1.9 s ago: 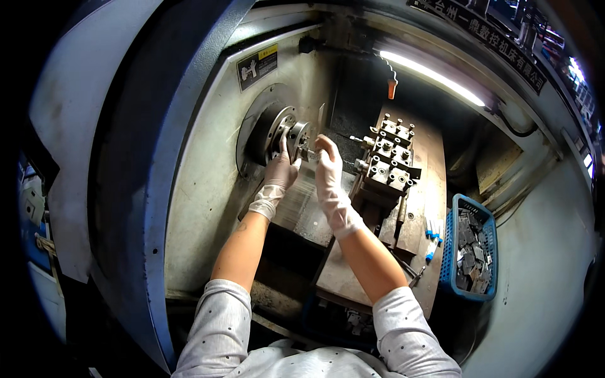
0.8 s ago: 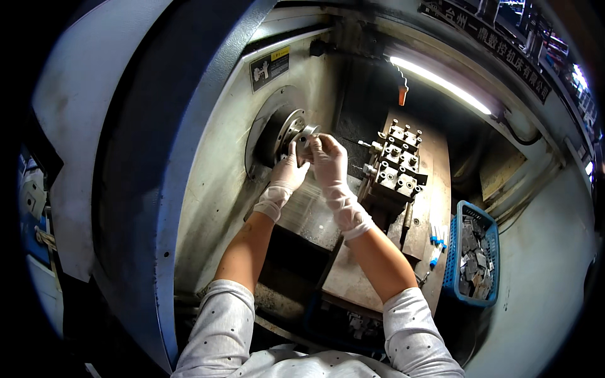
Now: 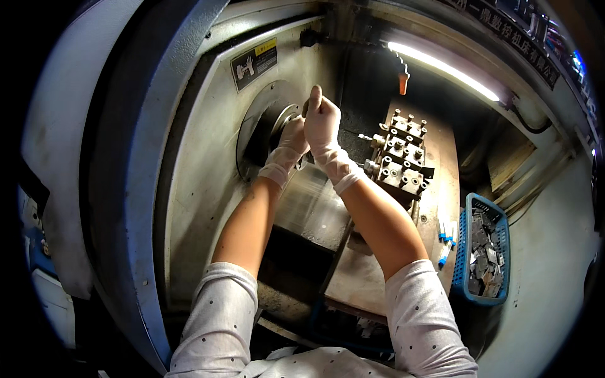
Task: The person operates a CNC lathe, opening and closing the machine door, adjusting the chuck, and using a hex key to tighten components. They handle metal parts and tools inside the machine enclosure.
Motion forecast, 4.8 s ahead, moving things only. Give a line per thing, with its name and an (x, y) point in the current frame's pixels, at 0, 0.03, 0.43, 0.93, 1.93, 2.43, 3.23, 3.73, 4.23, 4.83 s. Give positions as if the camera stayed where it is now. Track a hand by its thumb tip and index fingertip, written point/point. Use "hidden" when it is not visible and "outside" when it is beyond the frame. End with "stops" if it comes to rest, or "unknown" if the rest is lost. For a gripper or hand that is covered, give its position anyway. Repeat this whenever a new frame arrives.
left hand: (314, 127)/(314, 127) (313, 129)/(313, 128) (312, 129)/(316, 119) (308, 133)/(305, 120) (300, 141)/(295, 129) (317, 122)/(313, 122) (314, 131)/(310, 133) (319, 127)/(316, 123) (311, 126)/(307, 119) (321, 129)/(317, 126)
right hand: (317, 89)/(311, 110) (320, 86)/(311, 107) (345, 91)/(344, 100) (334, 109)/(345, 86) (304, 88)/(304, 100) (334, 86)/(328, 100) (314, 87)/(309, 108) (343, 78)/(328, 94) (300, 97)/(295, 113) (320, 79)/(309, 99)

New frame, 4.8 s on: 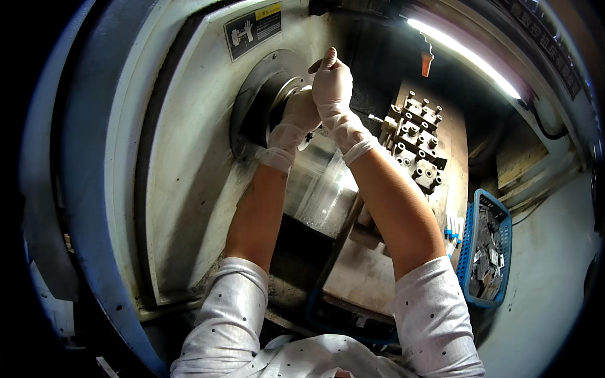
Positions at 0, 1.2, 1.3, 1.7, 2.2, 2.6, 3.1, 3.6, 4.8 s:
L-shaped steel hex key: hidden hidden (366, 80) (344, 73) (360, 161) (369, 242) (397, 267) stops
round metal lathe chuck: (288, 106) (303, 112) (308, 110) (293, 114) (280, 124) (291, 113) stops
left hand: (326, 106)/(321, 102) (324, 114)/(321, 98) (328, 110)/(325, 97) (310, 112)/(308, 97) (314, 117)/(307, 103) (326, 150)/(314, 123) unknown
right hand: (329, 51)/(314, 72) (361, 60)/(353, 76) (356, 73)/(347, 87) (339, 65)/(331, 82) (287, 82)/(291, 89) (371, 250)/(372, 243) (361, 341)/(367, 330) (386, 348)/(390, 341) (375, 326)/(375, 324)

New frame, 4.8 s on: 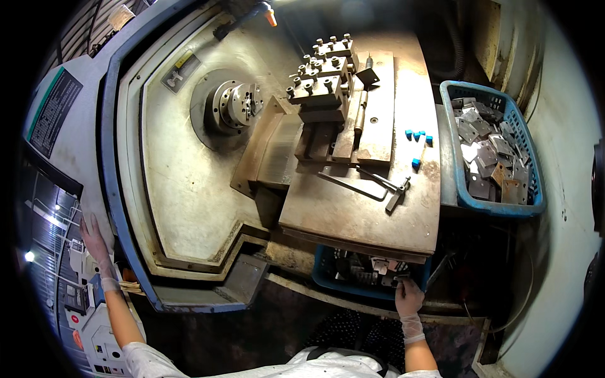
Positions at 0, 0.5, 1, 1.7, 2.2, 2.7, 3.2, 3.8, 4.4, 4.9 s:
round metal lathe chuck: (237, 104) (237, 104) (237, 104) (239, 107) (243, 105) (234, 103) (233, 117) stops
small flat metal workpiece: (401, 282) (346, 295) (260, 99) (263, 113) (264, 109) (254, 106) (249, 112) hidden hidden hidden
right hand: (402, 282)/(402, 280) (358, 283)/(360, 277) (265, 84)/(261, 89) (273, 103)/(263, 104) (274, 110)/(262, 113) (237, 109)/(269, 101) (224, 206)/(232, 191) (270, 356)/(268, 348) outside (185, 375)/(185, 373)

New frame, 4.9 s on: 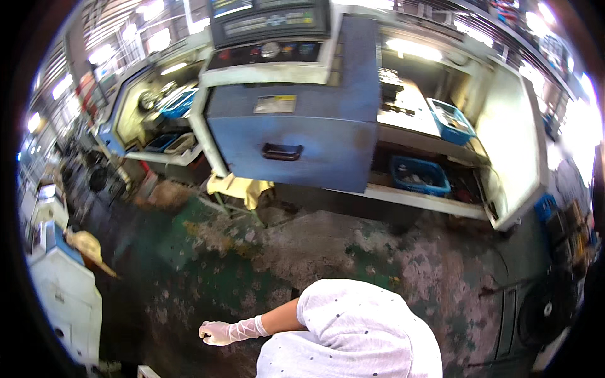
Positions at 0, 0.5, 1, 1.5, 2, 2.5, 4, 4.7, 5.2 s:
blue sliding machine door: (312, 132) (312, 132) (312, 132) (292, 130) (289, 123) (280, 120) (304, 132) stops
right hand: (205, 341)/(204, 339) (253, 292)/(253, 288) (269, 194)/(271, 182) (260, 173)/(257, 166) (253, 175)/(251, 166) (246, 174)/(243, 169) (263, 173)/(261, 167) (267, 171)/(266, 166) (262, 171)/(265, 165)

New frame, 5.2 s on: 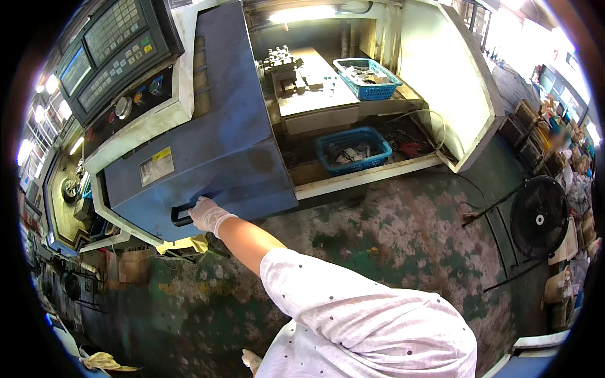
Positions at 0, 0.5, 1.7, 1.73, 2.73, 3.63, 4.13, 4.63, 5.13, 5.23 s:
blue sliding machine door: (222, 151) (222, 149) (189, 89) (189, 89) (127, 107) (77, 124) (69, 131) (109, 117) (112, 118) (113, 121)
left hand: (244, 344)/(242, 349) (239, 336)/(236, 340) (228, 172)/(211, 164) (227, 172)/(210, 165) (222, 215)/(203, 220) (212, 259)/(195, 272) (213, 269)/(198, 285) (223, 221)/(206, 235) stops
right hand: (196, 224)/(196, 214) (195, 223)/(195, 212) (390, 215)/(389, 213) (389, 210)/(387, 207) (360, 172)/(360, 167) unknown

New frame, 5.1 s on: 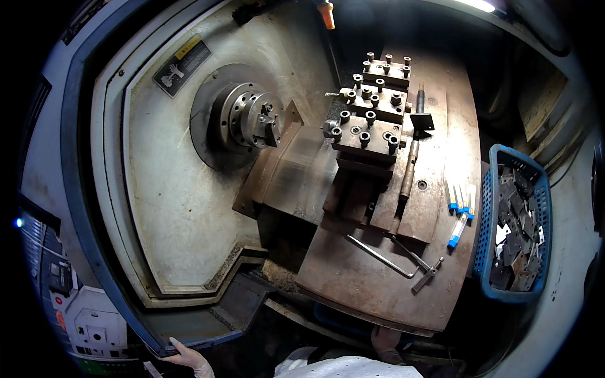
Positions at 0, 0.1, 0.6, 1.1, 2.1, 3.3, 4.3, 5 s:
L-shaped steel hex key: (381, 257) (381, 257) (381, 257) (381, 257) (381, 257) hidden (368, 250) (293, 256)
blue sliding machine door: (76, 203) (78, 206) (91, 218) (94, 221) (155, 251) (191, 262) (119, 207) (119, 207)
left hand: (167, 340)/(151, 346) (167, 340)/(151, 346) (170, 341)/(152, 345) (171, 339)/(153, 343) (182, 332)/(159, 331) (85, 220)/(74, 212) (220, 337)/(206, 325) (299, 232)/(298, 216)
right hand: (376, 326)/(383, 313) (376, 325)/(383, 313) (379, 323)/(385, 313) (379, 323)/(385, 312) (379, 319)/(382, 309) (248, 324)/(252, 314) (389, 248)/(391, 240) (310, 253)/(305, 252)

